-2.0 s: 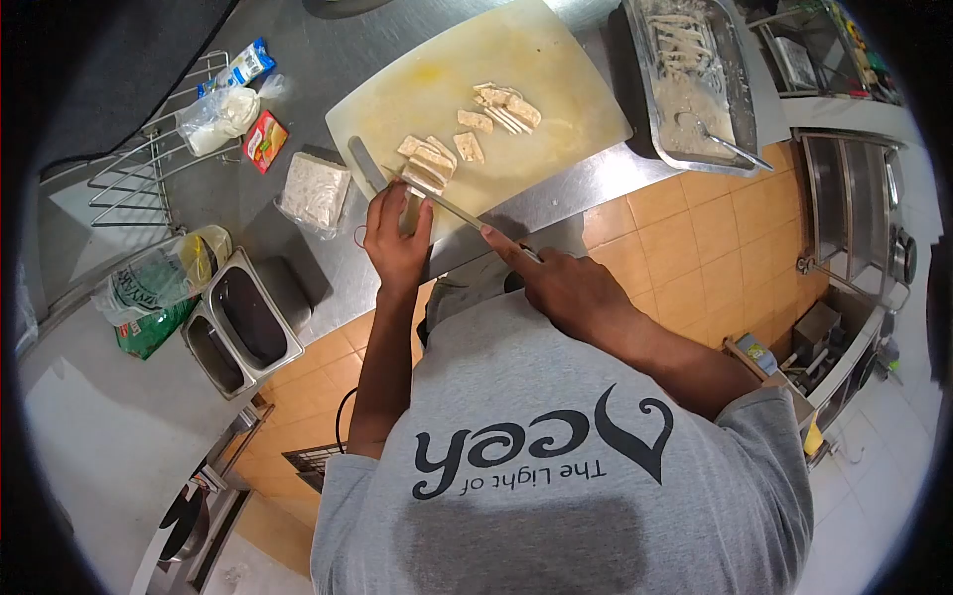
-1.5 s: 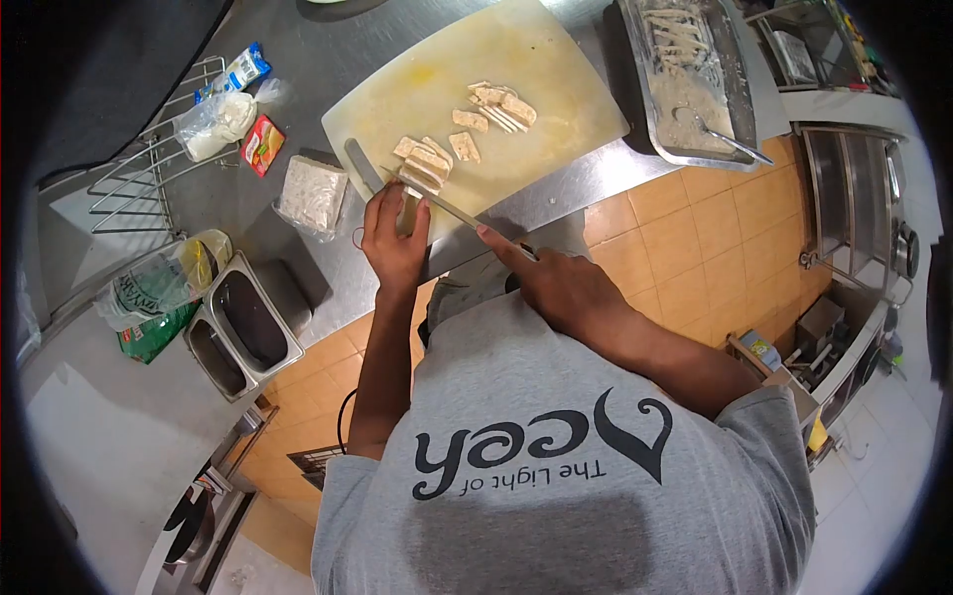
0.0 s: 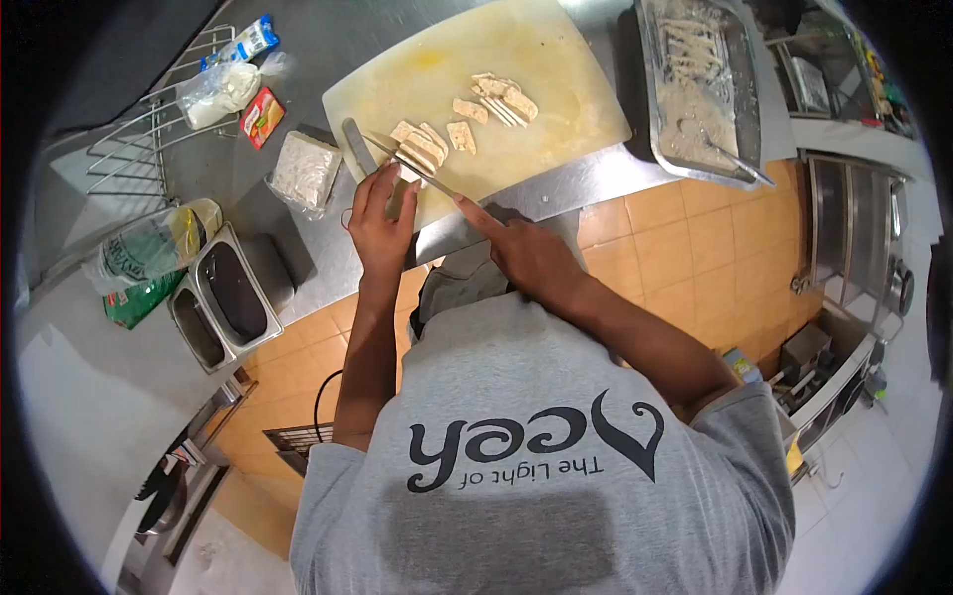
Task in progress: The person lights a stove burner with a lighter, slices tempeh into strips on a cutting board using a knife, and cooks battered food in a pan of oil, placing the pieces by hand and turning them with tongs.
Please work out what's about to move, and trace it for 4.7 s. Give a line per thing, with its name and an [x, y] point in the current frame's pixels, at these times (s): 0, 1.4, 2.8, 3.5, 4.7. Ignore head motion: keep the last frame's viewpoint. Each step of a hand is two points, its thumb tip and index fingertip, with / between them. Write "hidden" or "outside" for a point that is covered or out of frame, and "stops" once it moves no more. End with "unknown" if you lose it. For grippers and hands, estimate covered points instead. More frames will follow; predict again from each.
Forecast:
steel kitchen knife: [438, 184] [432, 199] [435, 188] [434, 183] [438, 206]
right hand: [499, 249]/[467, 194] [505, 266]/[465, 211] [501, 258]/[468, 198] [493, 247]/[460, 192] [504, 268]/[463, 217]

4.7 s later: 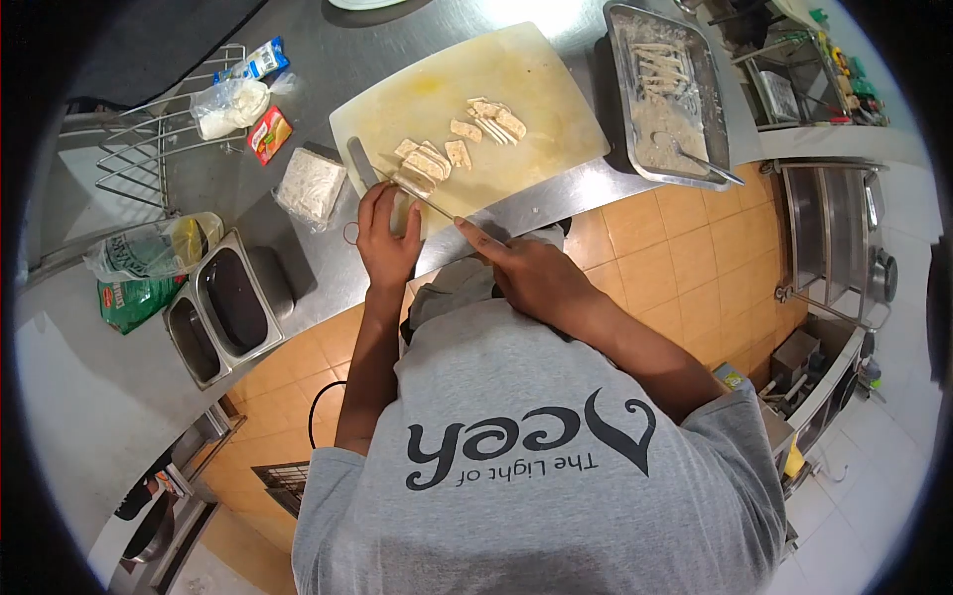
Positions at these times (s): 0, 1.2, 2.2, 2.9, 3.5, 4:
steel kitchen knife: [441, 211] [437, 207] [433, 201] [433, 202] [455, 203] [466, 178]
right hand: [502, 269]/[464, 221] [502, 268]/[461, 216] [499, 262]/[459, 204] [492, 253]/[457, 206] [515, 247]/[481, 205] [527, 232]/[497, 184]

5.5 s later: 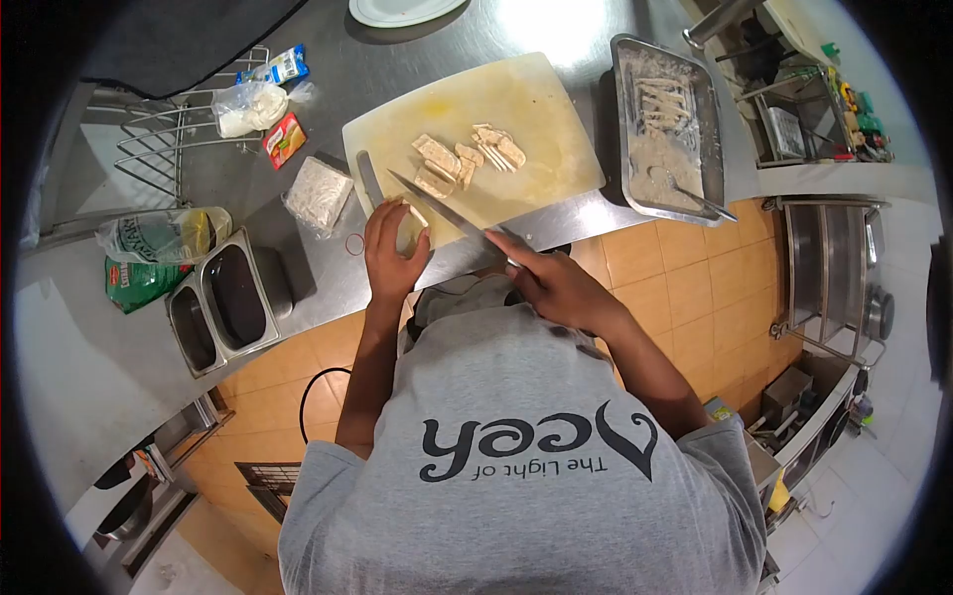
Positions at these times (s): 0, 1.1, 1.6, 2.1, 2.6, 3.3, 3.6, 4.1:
steel kitchen knife: [463, 225] [453, 230] [443, 230] [507, 211] [538, 188] [549, 178] [568, 152] [563, 124]
left hand: [422, 232]/[406, 206] [421, 230]/[404, 206] [423, 232]/[403, 210] [392, 216]/[370, 190] [414, 180]/[409, 156] [420, 179]/[432, 159] [411, 184]/[421, 165] [464, 186]/[455, 169]
right hand: [515, 273]/[492, 229] [492, 264]/[471, 221] [489, 281]/[465, 235] [540, 271]/[531, 220] [571, 252]/[566, 201] [578, 238]/[576, 189] [585, 220]/[588, 171] [576, 187]/[575, 141]

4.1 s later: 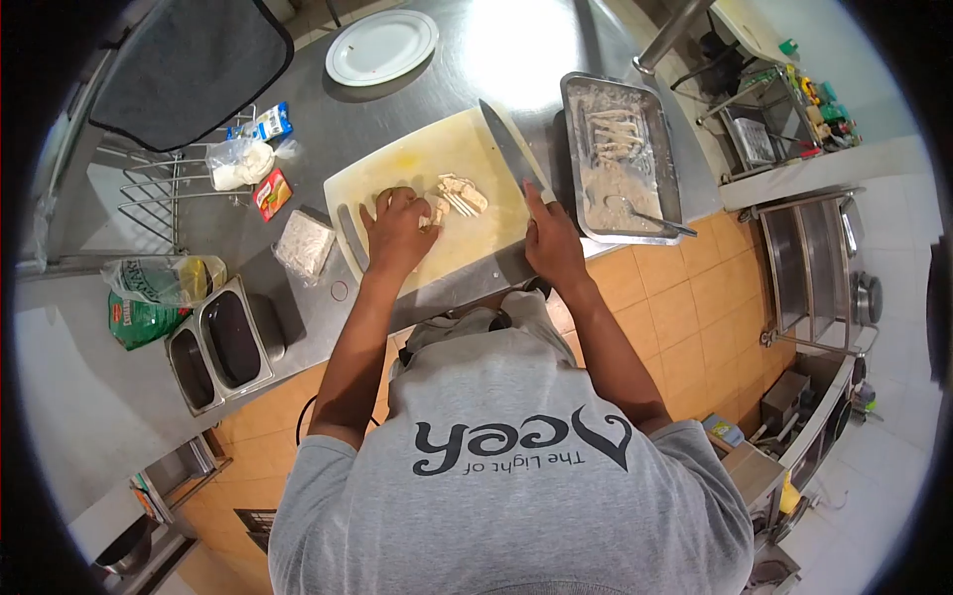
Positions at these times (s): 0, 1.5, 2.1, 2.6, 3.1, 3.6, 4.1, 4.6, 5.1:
steel kitchen knife: [520, 167] [510, 171] [512, 189] stops
pile of tempeh slices: [417, 217] [397, 215] [408, 220] [386, 217] stops
left hand: [433, 233]/[424, 218] [445, 243]/[439, 215] [443, 217]/[441, 206] [508, 251]/[500, 247] [482, 200]/[469, 179] [462, 208]/[455, 183] [463, 204]/[456, 180] [476, 201]/[471, 176] [486, 209]/[484, 182]
right hand: [535, 224]/[529, 181] [516, 227]/[523, 196] [676, 265]/[669, 258] [672, 235]/[657, 240] [651, 253]/[634, 264] [642, 251]/[623, 264] [647, 255]/[621, 262] [662, 232]/[651, 236] [669, 236]/[658, 234]

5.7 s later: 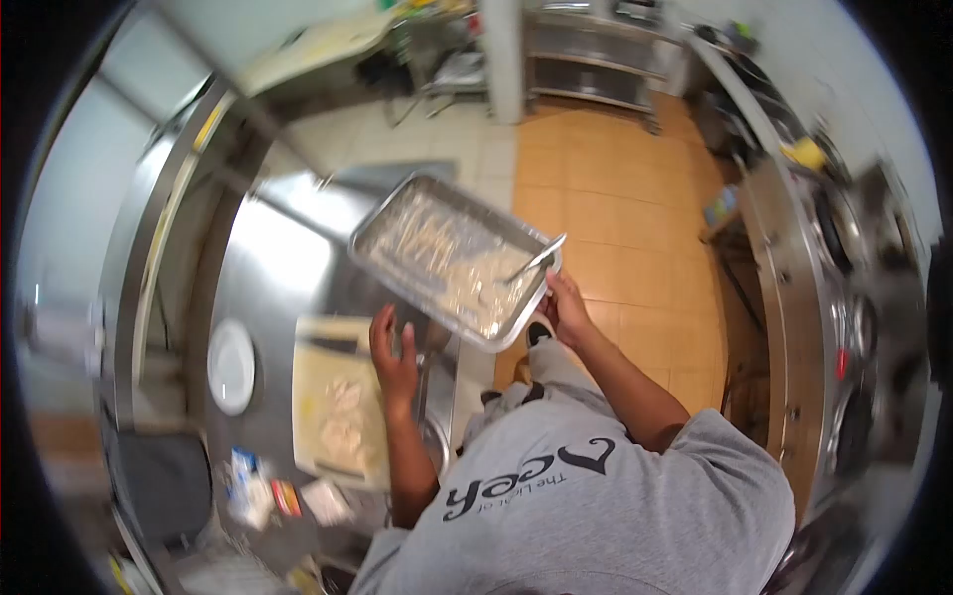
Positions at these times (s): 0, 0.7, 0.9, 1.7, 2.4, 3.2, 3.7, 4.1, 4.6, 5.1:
metal tray of batter with spoon: [454, 259] [692, 246] [734, 243] [794, 206] [802, 215] [810, 225] [802, 220] [783, 207] stops
battered tempeh strip: hidden hidden hidden [817, 169] [808, 171] [842, 190] [867, 221] [862, 249] [855, 249] [857, 232]
left hand: [408, 328]/[390, 309] [669, 237]/[665, 240] [711, 221]/[710, 227] [785, 168]/[781, 180] [796, 179]/[791, 191] [807, 188]/[800, 198] [803, 184]/[795, 193] [789, 171]/[781, 181] stops
right hand: [548, 270]/[537, 272] [749, 287]/[737, 282] [774, 293]/[764, 287] [823, 185]/[824, 183] [807, 185]/[805, 182] [840, 193]/[838, 189] [868, 224]/[866, 221] [862, 254]/[861, 253] [855, 257]/[854, 257] [856, 237]/[855, 237]

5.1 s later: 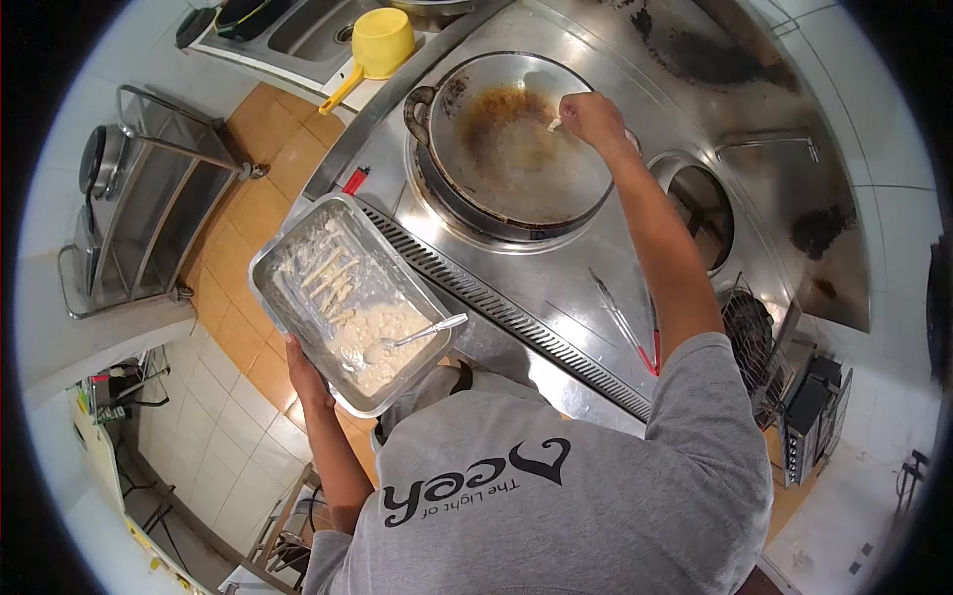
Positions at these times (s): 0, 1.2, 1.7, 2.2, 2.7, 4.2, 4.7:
metal tray of batter with spoon: [351, 302] [320, 316] [338, 327] [347, 318] [364, 315] [368, 311] [360, 312]
battered tempeh strip: [555, 123] [502, 153] stops
battered tempeh strip: [340, 315] [340, 315] [340, 315] [340, 315] [344, 309] [475, 208] [516, 165]
left hand: [287, 333]/[302, 318] [255, 337]/[279, 319] [274, 332]/[301, 315] [284, 328]/[312, 308] [298, 336]/[321, 315] [302, 343]/[324, 320] [303, 353]/[320, 331]
right hand: [568, 116]/[566, 115] [526, 352]/[532, 318] [374, 397]/[368, 367] [352, 347]/[346, 331] [349, 332]/[346, 326] [484, 212]/[469, 188] [529, 155]/[519, 145]

